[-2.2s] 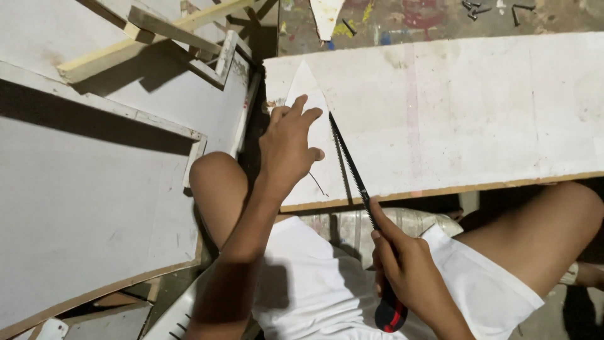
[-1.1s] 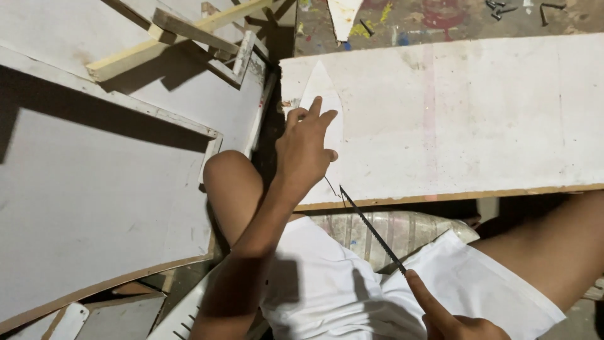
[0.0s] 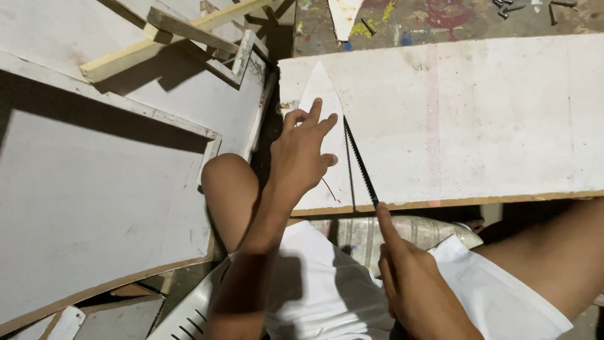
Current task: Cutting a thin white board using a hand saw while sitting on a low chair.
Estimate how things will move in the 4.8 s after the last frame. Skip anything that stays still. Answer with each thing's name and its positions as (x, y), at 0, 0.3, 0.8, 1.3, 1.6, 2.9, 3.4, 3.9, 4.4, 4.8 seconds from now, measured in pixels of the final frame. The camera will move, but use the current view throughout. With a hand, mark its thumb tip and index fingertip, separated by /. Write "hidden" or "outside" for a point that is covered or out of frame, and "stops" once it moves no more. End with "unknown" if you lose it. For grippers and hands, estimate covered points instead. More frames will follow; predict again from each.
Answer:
hand saw with red and black handle: (377, 204) (369, 225) (359, 255) (392, 281) (459, 233) outside (404, 54) (333, 72) (341, 81) (345, 76)
left hand: (329, 159)/(334, 121) (328, 158)/(331, 119) (330, 158)/(331, 120) (331, 159)/(334, 119) (323, 158)/(333, 118) (372, 150)/(341, 118) (346, 151)/(328, 113) (323, 149)/(322, 119) (353, 128)/(329, 136) (344, 154)/(332, 147)
right hand: (384, 261)/(381, 203) (369, 284)/(374, 223) (365, 333)/(362, 253) outside/(399, 281) (468, 303)/(472, 239) outside (393, 78)/(392, 48) (334, 89)/(335, 66) (342, 87)/(348, 74) (345, 84)/(346, 82)

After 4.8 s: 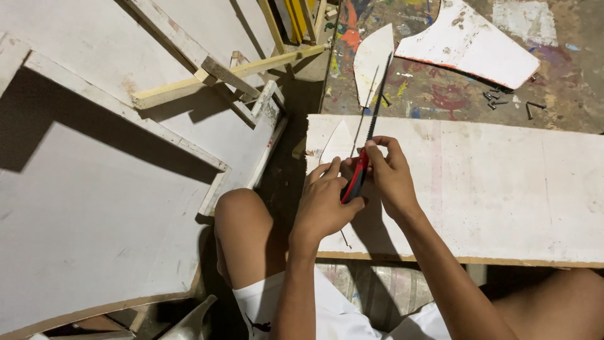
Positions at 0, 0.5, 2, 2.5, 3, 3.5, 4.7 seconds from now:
hand saw with red and black handle: (369, 138) (357, 136) (273, 175) (270, 170) (271, 179) (276, 185) (280, 190)
left hand: (363, 203)/(349, 195) (355, 182)/(353, 179) (249, 191)/(250, 199) (248, 189)/(237, 202) (255, 198)/(249, 205) (264, 208)/(252, 220) (269, 211)/(258, 223)
right hand: (370, 144)/(368, 142) (355, 175)/(348, 153) (330, 178)/(330, 154) (323, 172)/(325, 157) stops

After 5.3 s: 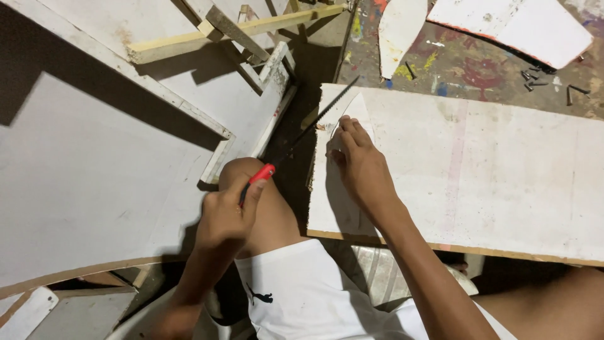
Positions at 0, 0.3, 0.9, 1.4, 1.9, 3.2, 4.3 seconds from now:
hand saw with red and black handle: (281, 158) (286, 158) (286, 164) (250, 201) (296, 164) (278, 232) (283, 286)
left hand: (266, 179)/(259, 192) (271, 182)/(259, 195) (275, 192)/(260, 197) (235, 235)/(230, 241) (288, 191)/(272, 192) (272, 265)/(257, 264) (275, 326)/(278, 318)
right hand: (332, 152)/(337, 134) (332, 152)/(337, 133) (331, 152)/(337, 134) (338, 152)/(339, 134) (332, 153)/(337, 135) (350, 158)/(338, 140) (343, 165)/(341, 139)

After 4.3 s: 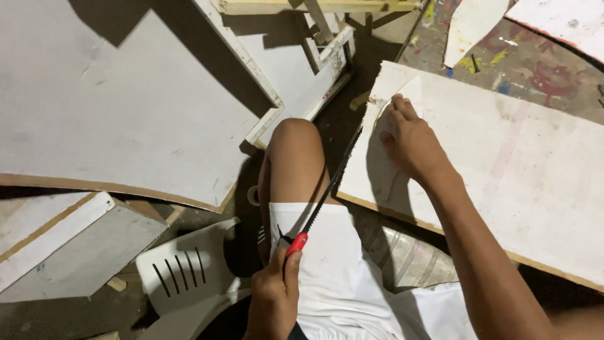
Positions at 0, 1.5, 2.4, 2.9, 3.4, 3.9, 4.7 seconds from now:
hand saw with red and black handle: (308, 227) (354, 247) (357, 291) (343, 317) (431, 200) (558, 295) (504, 265)
white leaf-shaped template: (396, 132) (396, 132) (396, 132) (396, 132) (396, 132) (394, 85) (541, 67)
left hand: (294, 256)/(297, 253) (359, 285)/(346, 287) (358, 329)/(336, 325) outside/(324, 322) (414, 257)/(400, 236) (376, 118)/(355, 82) (404, 127)/(384, 100)
right hand: (386, 137)/(389, 112) (386, 135)/(389, 116) (383, 133)/(390, 110) (385, 134)/(386, 120) (453, 205)/(424, 181) (503, 307)/(498, 298) (475, 280)/(473, 277)

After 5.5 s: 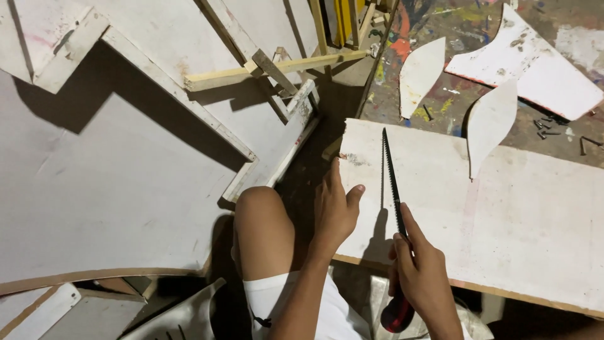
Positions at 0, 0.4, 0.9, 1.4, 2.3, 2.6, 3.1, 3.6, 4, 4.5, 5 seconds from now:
hand saw with red and black handle: (400, 219) (387, 214) (386, 208) (377, 200) (393, 192) (427, 227) (403, 216) (376, 206) (373, 196) (376, 190) (375, 184)
long white board: (491, 213) (491, 213) (491, 213) (491, 213) (482, 213) (469, 212) (457, 205) stops
left hand: (359, 186)/(335, 159) (357, 186)/(336, 159) (358, 185)/(337, 159) (354, 187)/(338, 161) (347, 186)/(340, 162) (328, 184)/(321, 162) (313, 175)/(306, 157) (328, 175)/(303, 154) stops
right hand: (399, 238)/(401, 204) (388, 231)/(396, 190) (387, 224)/(391, 186) (368, 221)/(383, 185) (382, 208)/(394, 180) (423, 243)/(423, 218) (402, 248)/(406, 209) (376, 230)/(375, 190) (375, 216)/(372, 180) (379, 210)/(375, 177) (381, 206)/(375, 176)

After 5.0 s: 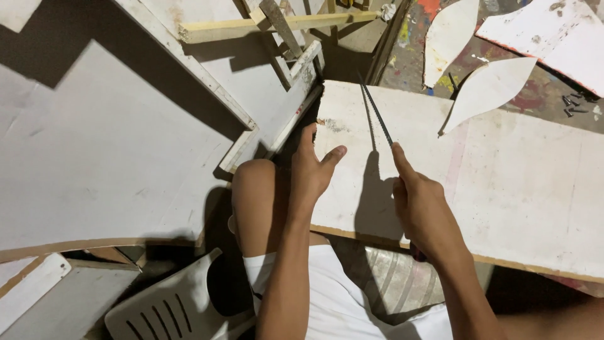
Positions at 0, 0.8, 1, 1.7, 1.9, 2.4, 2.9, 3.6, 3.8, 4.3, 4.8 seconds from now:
hand saw with red and black handle: (397, 159) (439, 160) (432, 175) (404, 173) (403, 172) (393, 146) (399, 156) (405, 163) (402, 163) (392, 148) (407, 152)
left hand: (347, 147)/(317, 127) (342, 145)/(317, 130) (342, 147)/(317, 131) (344, 147)/(347, 126) (355, 143)/(348, 126) stops
right hand: (402, 183)/(397, 150) (446, 199)/(441, 174) (446, 209)/(441, 186) (415, 220)/(414, 181) (416, 222)/(414, 181) (400, 181)/(398, 149) (409, 197)/(408, 158) (416, 208)/(414, 168) (412, 207)/(411, 169) (397, 184)/(396, 150) (413, 192)/(415, 153)

